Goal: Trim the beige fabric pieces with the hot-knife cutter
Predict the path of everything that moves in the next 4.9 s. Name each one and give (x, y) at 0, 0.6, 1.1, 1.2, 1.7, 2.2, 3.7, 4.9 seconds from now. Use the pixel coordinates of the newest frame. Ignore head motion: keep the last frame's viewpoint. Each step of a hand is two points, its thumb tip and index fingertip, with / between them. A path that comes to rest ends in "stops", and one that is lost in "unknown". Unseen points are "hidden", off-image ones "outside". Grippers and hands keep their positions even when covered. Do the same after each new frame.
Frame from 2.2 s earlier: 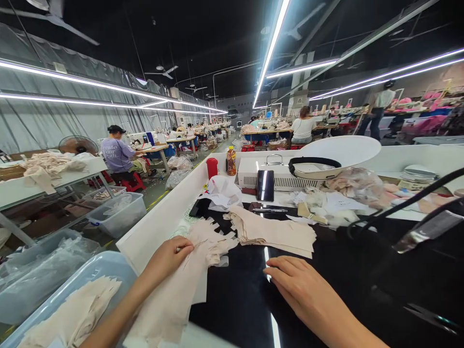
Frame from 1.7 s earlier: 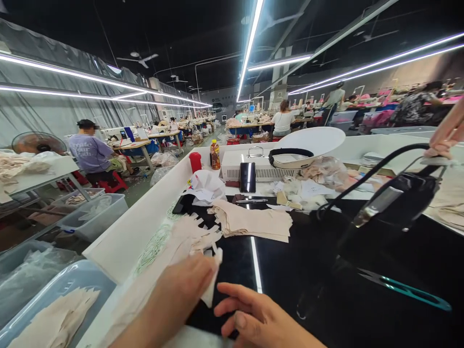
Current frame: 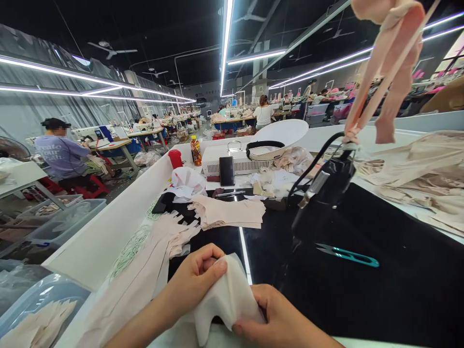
beige fabric piece: (226, 298) (241, 301) (255, 294) (250, 288) (252, 294) (250, 288) (250, 288) (245, 289)
black hot-knife cutter: (326, 189) (326, 189) (326, 189) (326, 189) (327, 200) (304, 193) (285, 196) (282, 197)
left hand: (232, 260)/(223, 271) (254, 258)/(248, 269) (259, 269)/(266, 270) (270, 289)/(274, 283) (277, 297)/(276, 273) (281, 294)/(271, 268) (269, 291)/(266, 270) (272, 292)/(266, 270)
right hand: (235, 334)/(243, 330) (268, 340)/(277, 337) (287, 308)/(274, 283) (295, 309)/(280, 287) (306, 230)/(314, 201) (277, 209)/(287, 202) (260, 209)/(270, 205) (260, 209)/(268, 204)

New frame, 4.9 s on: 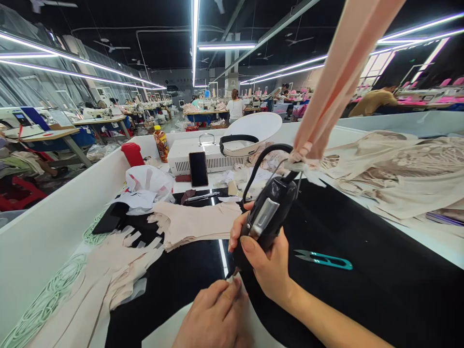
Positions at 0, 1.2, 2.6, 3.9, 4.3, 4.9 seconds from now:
beige fabric piece: (221, 324) (196, 313) (196, 313) (190, 311) (189, 307) (190, 307)
black hot-knife cutter: (266, 217) (351, 260) (362, 271) (324, 252) (315, 251) (330, 253)
left hand: (252, 325)/(244, 292) outside/(267, 335) outside/(269, 331) outside/(249, 319) outside/(250, 320) (250, 345)/(251, 321)
right hand: (237, 231)/(246, 220) (314, 284)/(303, 240) (320, 290)/(308, 256) (287, 270)/(287, 236) (279, 271)/(280, 240) (298, 270)/(296, 240)

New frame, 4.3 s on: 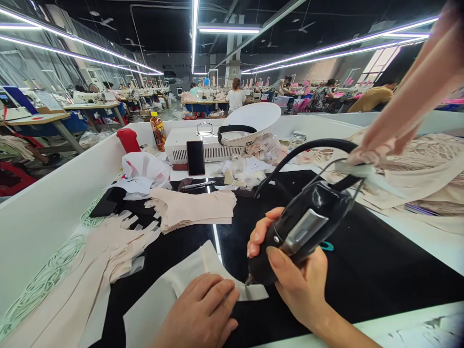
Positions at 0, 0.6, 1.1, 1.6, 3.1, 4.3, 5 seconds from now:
beige fabric piece: (185, 282) (185, 281) (185, 280) (187, 278) (216, 303) (210, 307) (207, 312)
black hot-knife cutter: (301, 227) (314, 229) (312, 242) (332, 243) (285, 213) (273, 212) (273, 220)
left hand: (240, 316)/(239, 292) (238, 311)/(240, 293) (236, 312)/(241, 296) (235, 312)/(240, 295) (230, 304)/(243, 252) (222, 303)/(233, 268) (221, 304)/(236, 268)
right hand: (268, 244)/(270, 219) (284, 244)/(284, 219) (279, 259)/(277, 228) (297, 261)/(290, 227) (257, 223)/(262, 214) (244, 224)/(255, 216) (242, 234)/(248, 225)

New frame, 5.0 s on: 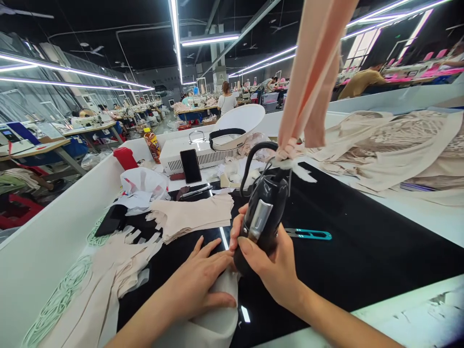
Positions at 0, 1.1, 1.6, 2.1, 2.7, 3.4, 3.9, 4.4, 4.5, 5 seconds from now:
beige fabric piece: (216, 317) (213, 320) (211, 294) (212, 311) (216, 306) (219, 298) (219, 300) (218, 300) stops
black hot-knife cutter: (261, 217) (269, 229) (274, 220) (265, 227) (271, 224) (225, 207) (226, 208) (233, 211) (235, 211) (232, 215)
left hand: (229, 308)/(240, 270) (229, 298)/(236, 266) (221, 313)/(229, 311) (199, 295)/(216, 290) (213, 282)/(220, 278) (210, 283)/(219, 275) (209, 284)/(217, 274) (207, 288)/(218, 278) stops
right hand: (233, 234)/(239, 225) (240, 253)/(244, 238) (247, 241)/(249, 217) (239, 250)/(241, 223) (244, 241)/(245, 217) (201, 219)/(210, 212) (199, 224)/(209, 214) (204, 225)/(215, 217) stops

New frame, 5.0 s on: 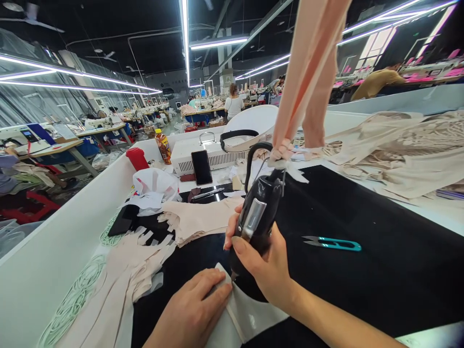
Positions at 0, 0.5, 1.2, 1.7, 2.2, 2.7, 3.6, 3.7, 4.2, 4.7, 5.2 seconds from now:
beige fabric piece: (235, 314) (234, 314) (235, 316) (236, 313) (230, 316) (212, 305) (207, 303) (207, 303) (205, 302) (205, 306) (205, 307)
black hot-knife cutter: (256, 220) (268, 227) (274, 222) (272, 229) (269, 233) (322, 243) (331, 256) (335, 252) (339, 260) (324, 249) (320, 251)
left hand: (224, 299)/(233, 286) (224, 302)/(231, 293) (226, 304)/(234, 293) (235, 313)/(241, 302) (232, 313)/(242, 305) (254, 321)/(259, 308) (252, 326)/(262, 316) (252, 326)/(261, 316) (251, 325)/(262, 317) (250, 332)/(262, 319) (252, 335)/(263, 324)
right hand: (225, 233)/(236, 224) (235, 240)/(245, 229) (243, 238)/(258, 231) (240, 246)/(253, 233) (239, 252)/(252, 244) (287, 262)/(291, 250) (289, 275)/(294, 256) (301, 274)/(297, 256) (292, 289)/(298, 262) (297, 273)/(290, 255) (274, 271)/(290, 255)

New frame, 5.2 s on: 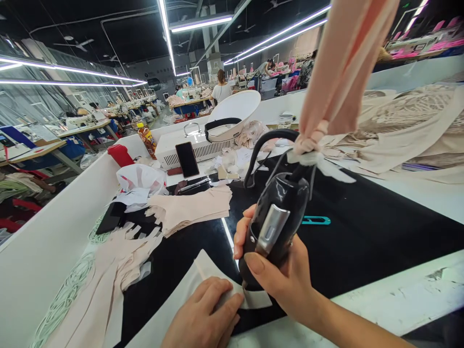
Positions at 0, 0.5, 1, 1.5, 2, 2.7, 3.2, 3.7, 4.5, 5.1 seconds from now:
beige fabric piece: (191, 288) (191, 288) (190, 291) (190, 294) (191, 297) (208, 303) (210, 311) (211, 304) (188, 271) (193, 210)
black hot-knife cutter: (274, 227) (273, 227) (265, 228) (258, 224) (255, 217) (263, 208) (284, 180) stops
left hand: (232, 306)/(243, 296) (232, 305)/(243, 297) (230, 305)/(244, 297) (234, 311)/(245, 297) (238, 312)/(246, 297) (204, 292)/(221, 283) (225, 276)/(229, 285) (223, 272)/(223, 282) (191, 240)/(190, 225) (160, 194)/(159, 192)
right hand: (235, 248)/(250, 233) (235, 252)/(246, 236) (235, 248)/(241, 235) (231, 244)/(234, 224) (225, 237)/(230, 212) (235, 225)/(242, 202) (301, 212)/(317, 200) (248, 267)/(256, 286) (188, 281)/(191, 279) (214, 195)/(212, 192)

